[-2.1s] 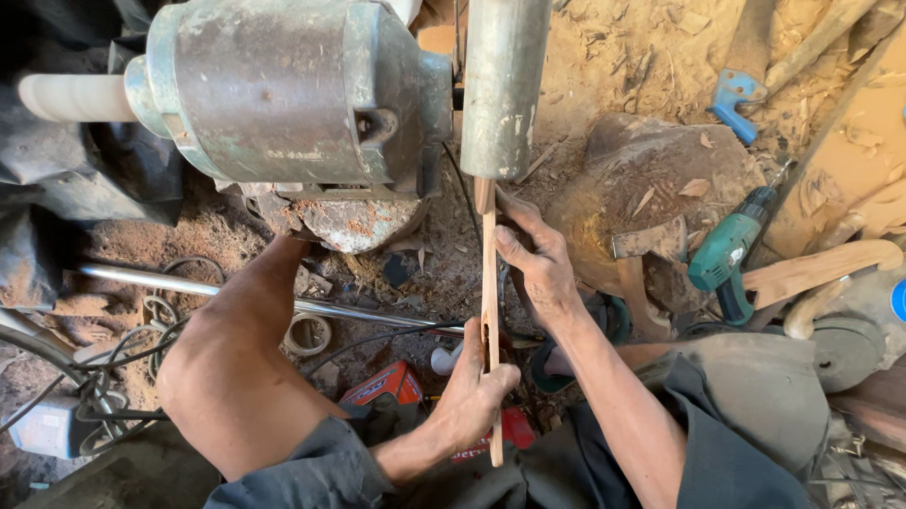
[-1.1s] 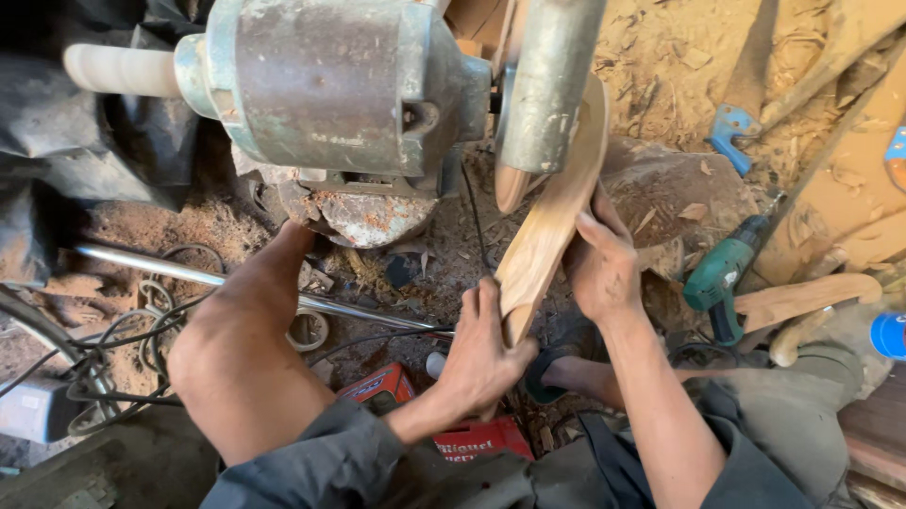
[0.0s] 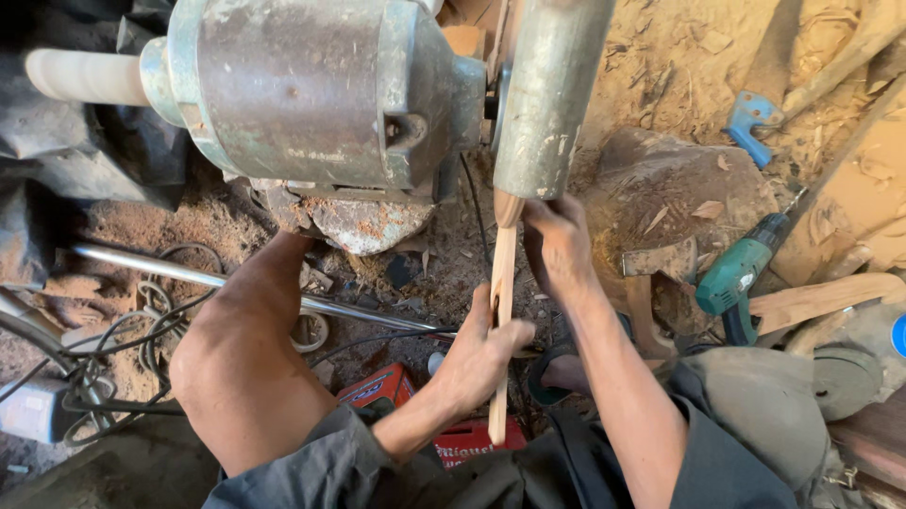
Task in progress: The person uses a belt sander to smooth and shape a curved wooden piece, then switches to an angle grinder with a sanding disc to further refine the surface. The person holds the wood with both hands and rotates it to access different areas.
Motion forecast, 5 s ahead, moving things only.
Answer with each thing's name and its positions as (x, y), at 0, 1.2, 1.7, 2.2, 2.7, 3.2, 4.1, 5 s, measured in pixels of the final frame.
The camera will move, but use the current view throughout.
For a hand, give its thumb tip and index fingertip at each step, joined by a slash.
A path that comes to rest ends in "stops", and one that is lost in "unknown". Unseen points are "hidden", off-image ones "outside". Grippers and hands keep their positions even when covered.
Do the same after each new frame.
curved carved wooden sheath half: (504, 254) (546, 221) (529, 234) (523, 233) (512, 252) (534, 260) (509, 238) (506, 269)
left hand: (528, 328)/(504, 291) (573, 305)/(510, 250) (547, 276)/(528, 234) (540, 296)/(527, 257) (530, 330)/(517, 285) (541, 387)/(479, 311) (529, 291)/(515, 250) (521, 365)/(513, 315)
right hand: (520, 203)/(513, 192) (584, 177)/(569, 164) (572, 168)/(554, 168) (550, 177)/(533, 180) (531, 200)/(520, 175) (565, 243)/(548, 204) (532, 157)/(523, 154) (520, 216)/(509, 184)

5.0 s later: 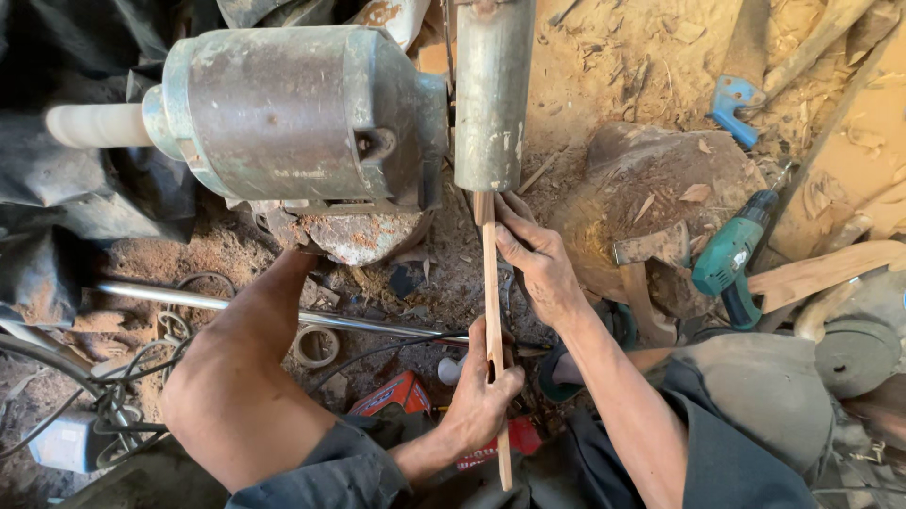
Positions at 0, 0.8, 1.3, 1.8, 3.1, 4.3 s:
curved carved wooden sheath half: (491, 283) (603, 263) (432, 278) (604, 279) (571, 242) (627, 255)
left hand: (517, 375)/(505, 327) (548, 362)/(552, 331) (567, 367)/(565, 338) (658, 397)/(643, 368) (535, 317)/(540, 305) (533, 345)/(543, 327)
right hand: (497, 231)/(485, 202) (663, 236)/(652, 196) (668, 309)/(661, 283) (719, 269)/(706, 228) (605, 202)/(606, 159) (716, 222)/(629, 193)

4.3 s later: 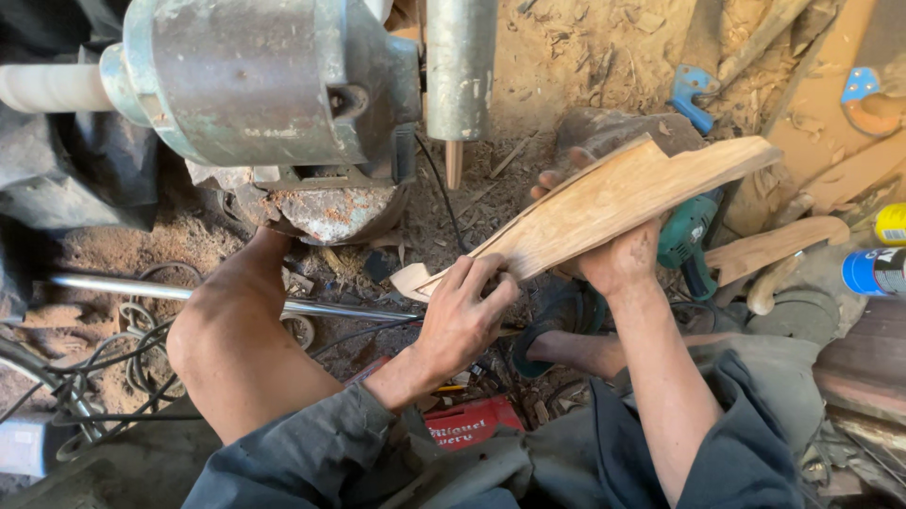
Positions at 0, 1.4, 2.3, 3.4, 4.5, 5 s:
curved carved wooden sheath half: (587, 212) (501, 205) (490, 210) (490, 234) (525, 116) (514, 92)
left hand: (500, 304)/(509, 284) (487, 245)/(501, 239) (477, 212)/(497, 212) (481, 257)/(499, 256) (501, 254)/(511, 262) (483, 216)/(495, 222)
right hand: (670, 177)/(589, 153) (523, 140)/(558, 80) (507, 112)/(526, 61) (500, 162)/(520, 110) (524, 122)/(537, 79) (501, 105)/(520, 44)

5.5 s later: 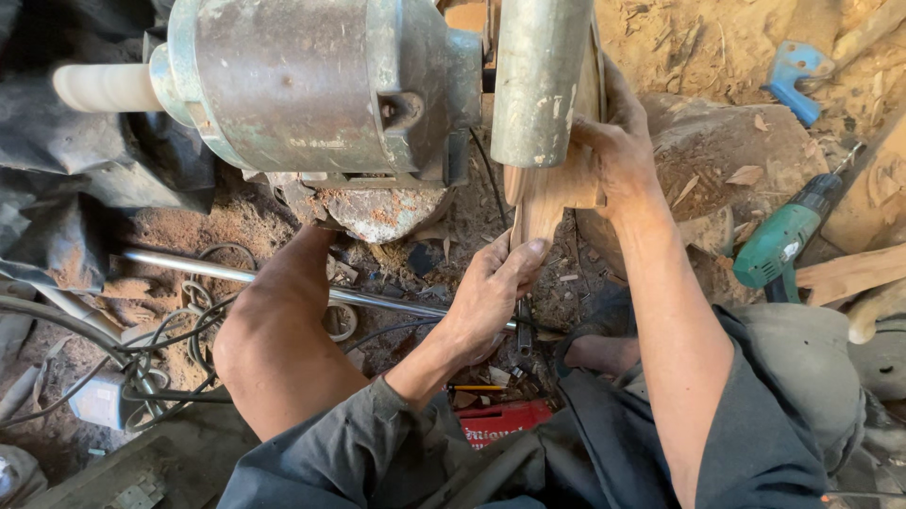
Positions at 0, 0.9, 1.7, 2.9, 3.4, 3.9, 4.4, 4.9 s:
curved carved wooden sheath half: (583, 106) (590, 155) (652, 179) (640, 208) (648, 224) (650, 198) (629, 212) (614, 235)
left hand: (540, 243)/(548, 250) (548, 315)/(555, 317) (579, 310)/(591, 291) (575, 311)/(599, 298) (590, 326)/(604, 290) (587, 318)/(584, 283) (572, 294)/(582, 283) (574, 287)/(582, 280)
right hand: (563, 124)/(587, 55) (582, 183)/(613, 121) (657, 208)/(658, 181) (658, 215)/(641, 195) (672, 211)/(636, 188) (696, 216)/(674, 196) (670, 232)/(653, 209) (662, 242)/(639, 217)

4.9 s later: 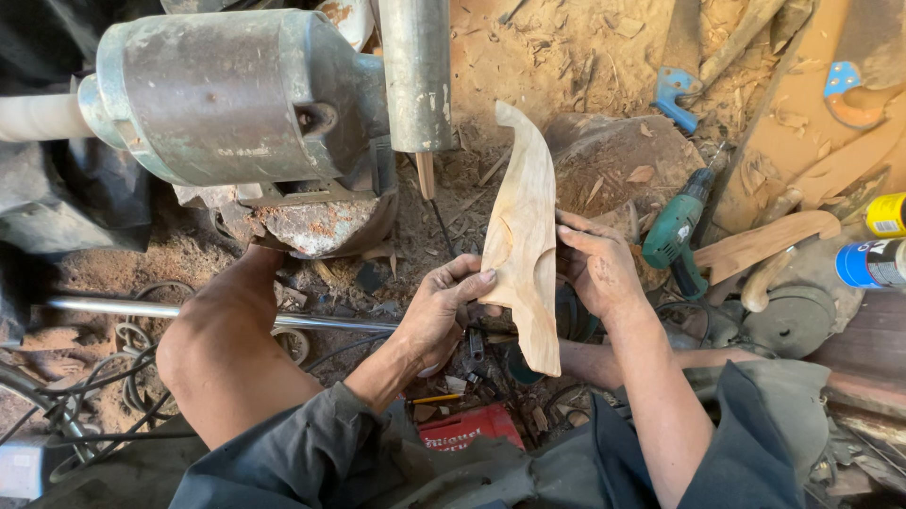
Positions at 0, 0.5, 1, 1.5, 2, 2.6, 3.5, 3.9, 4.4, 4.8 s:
curved carved wooden sheath half: (522, 226) (523, 213) (520, 221) (551, 225) (510, 123) (482, 91) (475, 98) (475, 125) (525, 158) (518, 191)
left hand: (490, 274)/(498, 268) (489, 280)/(500, 270) (486, 274)/(498, 266) (500, 281)/(524, 277) (481, 246)/(492, 262) (456, 212)/(463, 224) (457, 225)/(461, 236) (462, 253)/(467, 261) (499, 304)/(501, 316) (494, 288)/(505, 272)
right hand: (565, 228)/(547, 211) (564, 231)/(546, 208) (560, 231)/(543, 210) (558, 221)/(526, 204) (512, 147)/(527, 106) (469, 113)/(478, 57) (458, 127)/(470, 73) (460, 155)/(481, 100) (528, 166)/(541, 127) (516, 219)/(520, 186)

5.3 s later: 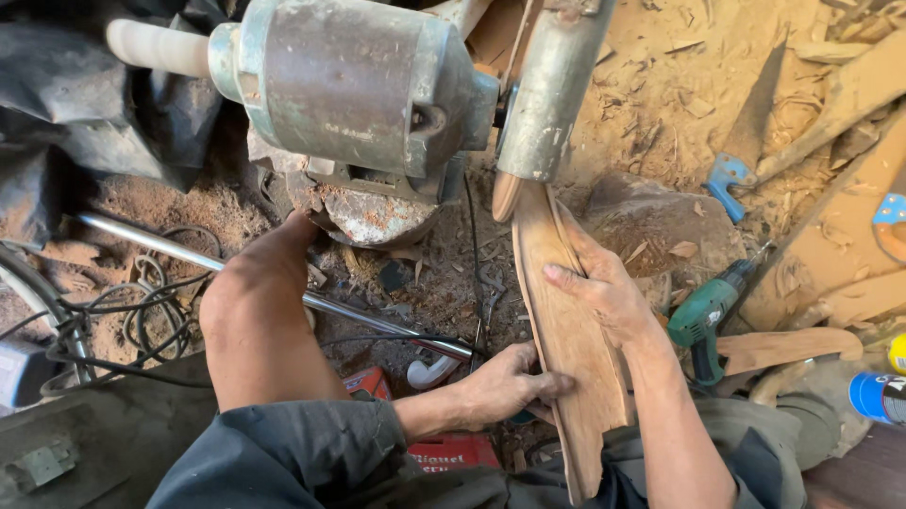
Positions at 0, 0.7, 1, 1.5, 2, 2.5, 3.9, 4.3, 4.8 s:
curved carved wooden sheath half: (563, 297) (542, 269) (538, 247) (589, 268) (601, 253) (598, 248) (586, 144) (599, 236) (542, 290)
left hand: (568, 380)/(578, 374) (534, 336)/(546, 320) (527, 310)/(539, 290) (551, 326)/(562, 319) (560, 326)/(555, 304) (555, 321)/(560, 290) (573, 233)/(587, 273) (550, 307)/(542, 298) (547, 385)/(556, 398)
right hand: (545, 272)/(545, 211) (534, 231)/(553, 173) (536, 206)/(545, 160) (603, 221)/(594, 199) (625, 241)/(619, 225) (628, 243)/(622, 216) (619, 174)/(637, 138) (607, 219)/(622, 178) (551, 241)/(550, 217)

